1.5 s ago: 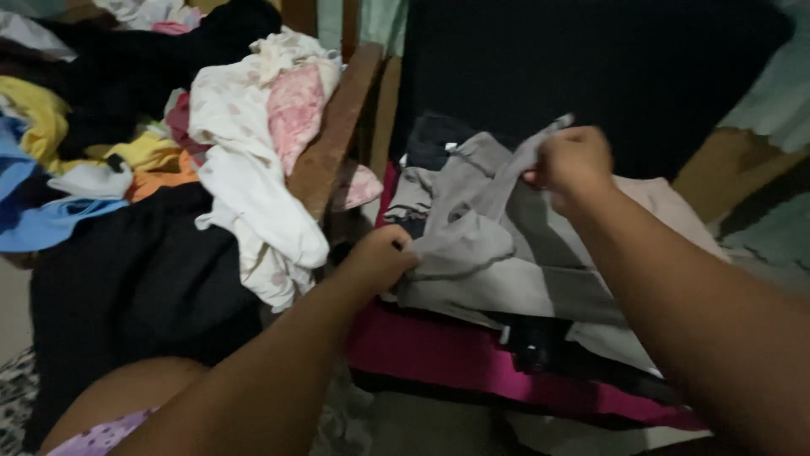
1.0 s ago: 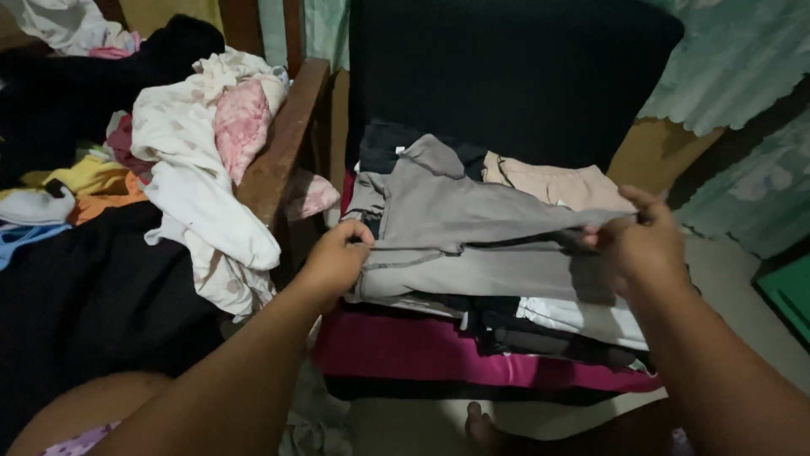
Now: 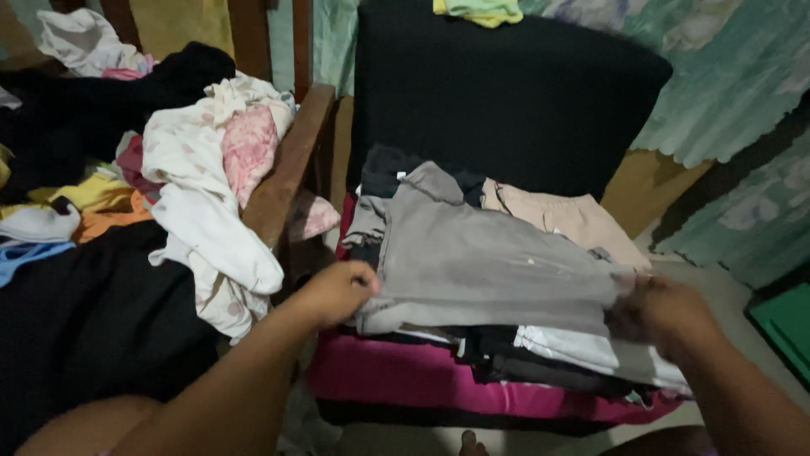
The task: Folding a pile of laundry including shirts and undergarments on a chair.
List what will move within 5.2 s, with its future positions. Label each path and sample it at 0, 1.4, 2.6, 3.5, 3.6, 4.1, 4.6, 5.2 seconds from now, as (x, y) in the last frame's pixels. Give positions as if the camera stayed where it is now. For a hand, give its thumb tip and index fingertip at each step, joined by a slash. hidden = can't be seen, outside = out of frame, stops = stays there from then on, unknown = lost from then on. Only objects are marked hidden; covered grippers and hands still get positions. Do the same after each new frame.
gray shirt with white panel: (487, 266) (510, 287) (490, 294) (476, 282) (465, 277) (474, 279) (488, 272) (516, 293)
left hand: (371, 294)/(376, 290) (408, 176)/(412, 180) (414, 229)/(385, 237) (427, 269)/(436, 250) (421, 275)/(432, 256) (421, 297)/(429, 279) (432, 245)/(421, 239) (461, 272)/(462, 262)
right hand: (633, 284)/(625, 275) (602, 249)/(605, 249) (572, 266)/(574, 263) (474, 220)/(455, 222) (469, 220)/(447, 231) (510, 212)/(485, 209) (588, 206)/(584, 200) (608, 256)/(600, 261)

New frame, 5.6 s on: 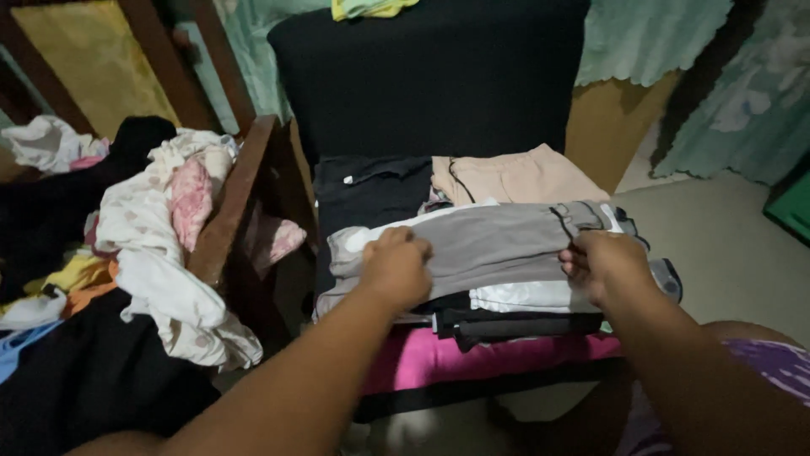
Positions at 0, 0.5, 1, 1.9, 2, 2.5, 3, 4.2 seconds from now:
gray shirt with white panel: (475, 250) (496, 243) (503, 245) (470, 237) (468, 238) (456, 220) (359, 264) (270, 276)
left hand: (422, 277)/(431, 257) (489, 272)/(490, 265) (490, 276)/(490, 266) (494, 268)/(489, 258) (495, 273)/(489, 263) (366, 197)/(389, 204) (322, 256)/(347, 253) (235, 259)/(275, 229)
right hand: (577, 240)/(574, 241) (534, 277)/(527, 283) (522, 289)/(507, 286) (542, 233)/(527, 220) (566, 223)/(545, 209) (477, 201)/(455, 195) (402, 245)/(409, 223) (262, 238)/(259, 207)

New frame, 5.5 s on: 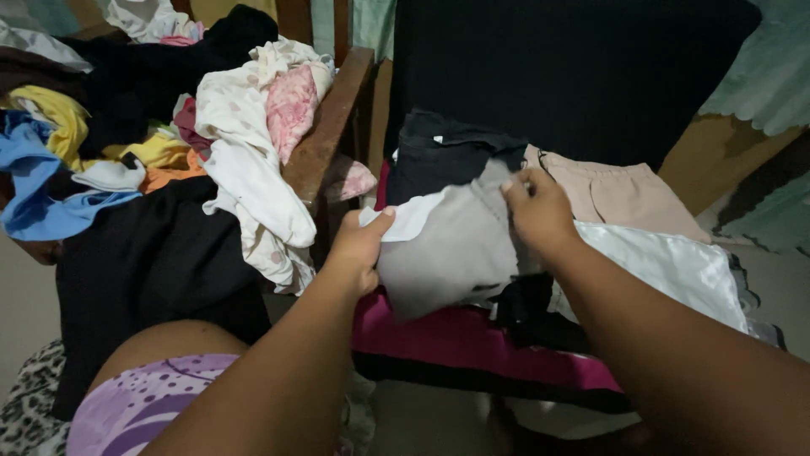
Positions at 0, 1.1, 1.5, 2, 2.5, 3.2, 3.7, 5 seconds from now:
gray shirt with white panel: (449, 247) (510, 191) (736, 146) (634, 267) (614, 287) (572, 276) stops
yellow printed shirt: (114, 149) (114, 149) (114, 149) (114, 149) (114, 149) (114, 149) (114, 149) (67, 139)
left hand: (391, 209)/(392, 212) (509, 142)/(513, 144) (679, 103)/(696, 117) (584, 237)/(573, 237) (546, 262)/(548, 207) (592, 290)/(576, 250) (563, 264)/(550, 232) (161, 186)/(157, 170)
right hand: (502, 189)/(508, 187) (578, 202)/(556, 213) (802, 205)/(746, 190) (729, 290)/(725, 282) (689, 312)/(701, 310) (594, 278)/(607, 256) (585, 255)/(600, 240) (228, 214)/(202, 181)

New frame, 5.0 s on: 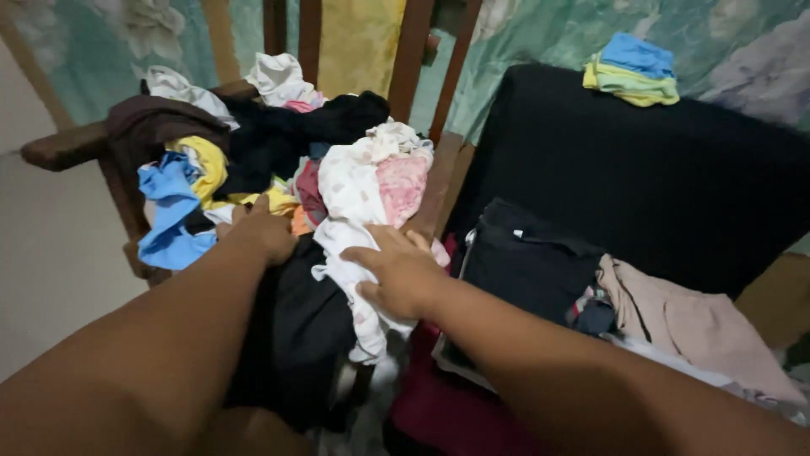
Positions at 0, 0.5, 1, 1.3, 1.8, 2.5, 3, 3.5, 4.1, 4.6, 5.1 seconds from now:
yellow printed shirt: (221, 184) (227, 184) (342, 194) (510, 168) (617, 206) (707, 310) (650, 296) (717, 294) (676, 267) (699, 249) (685, 277)
left hand: (291, 241)/(288, 224) (308, 182)/(295, 183) (463, 190)/(450, 157) (429, 236)/(413, 184) (556, 138)/(543, 152) (726, 117)/outside (639, 111)/(727, 144) (646, 101)/(721, 132) (578, 105)/(588, 102) (561, 77)/(551, 79) (597, 73)/(584, 72)
right hand: (362, 289)/(344, 254) (364, 285)/(354, 249) (472, 160)/(449, 151) (664, 99)/(613, 90) outside (808, 285)/(732, 247) (725, 300)/(678, 272) outside outside outside outside

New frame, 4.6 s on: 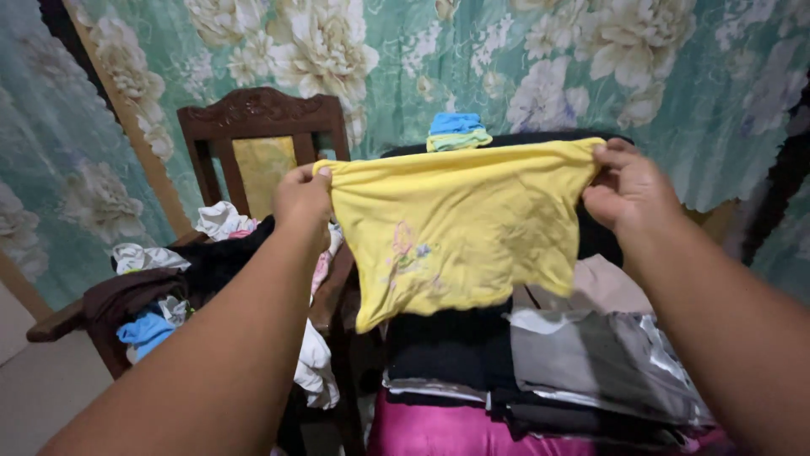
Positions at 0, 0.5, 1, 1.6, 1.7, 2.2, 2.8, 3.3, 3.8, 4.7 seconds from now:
yellow printed shirt: (458, 228) (461, 247) (470, 147) (469, 226) (464, 226) (456, 254) (432, 249) (408, 281) (432, 315) (401, 294)
left hand: (328, 169)/(330, 170) (338, 163)/(338, 163) (316, 68)/(310, 30) (460, 88)/(461, 66) (455, 93)/(457, 71) (460, 118)/(468, 96) (424, 146)/(431, 139) (408, 177)/(415, 170) (409, 203)/(415, 200) (389, 206)/(397, 201)
right hand: (588, 152)/(603, 149) (585, 156)/(597, 143) (668, 43)/(697, 29) (479, 92)/(487, 81) (478, 96)/(486, 84) (470, 118)/(474, 103) (447, 209)/(452, 220) (436, 241)/(433, 227) (453, 291)/(447, 285) (479, 260)/(478, 258)

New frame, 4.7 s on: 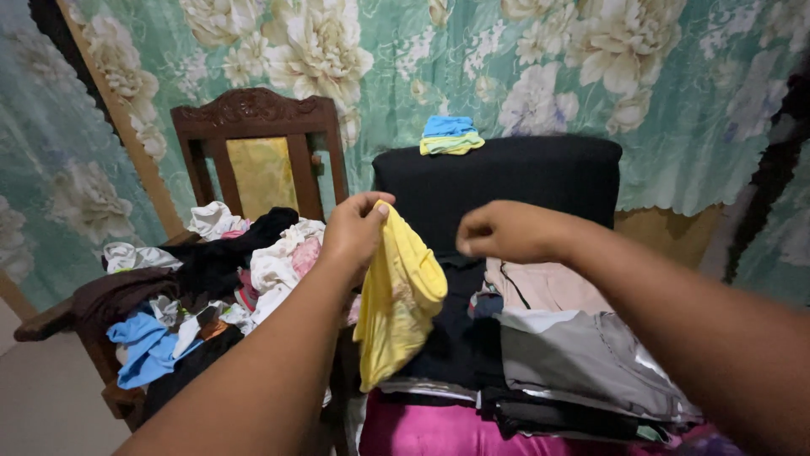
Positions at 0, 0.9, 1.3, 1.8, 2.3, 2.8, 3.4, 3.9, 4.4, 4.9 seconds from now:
yellow printed shirt: (399, 294) (443, 289) (480, 300) (522, 261) (617, 242) (618, 348) (609, 351) (584, 340) (584, 340) hidden
white garment: (272, 276) (272, 276) (272, 276) (272, 276) (272, 276) (272, 276) (272, 276) (272, 276) (271, 313) (257, 315)
left hand: (386, 206)/(394, 201) (387, 211)/(396, 207) (484, 249)/(469, 265) (503, 187)/(520, 206) (528, 201)/(560, 203) (537, 342)/(542, 341) (520, 371)/(499, 339) (393, 317)/(382, 304) (281, 321)/(261, 305) (268, 317)/(260, 316)
right hand: (476, 260)/(475, 258) (481, 210)/(492, 206) (500, 206)/(507, 206) (550, 293)/(521, 319) (670, 267)/(646, 258) (677, 348)/(676, 333) (607, 356)/(619, 325) (539, 342)/(548, 318) (377, 307)/(376, 293) (270, 311)/(262, 299)

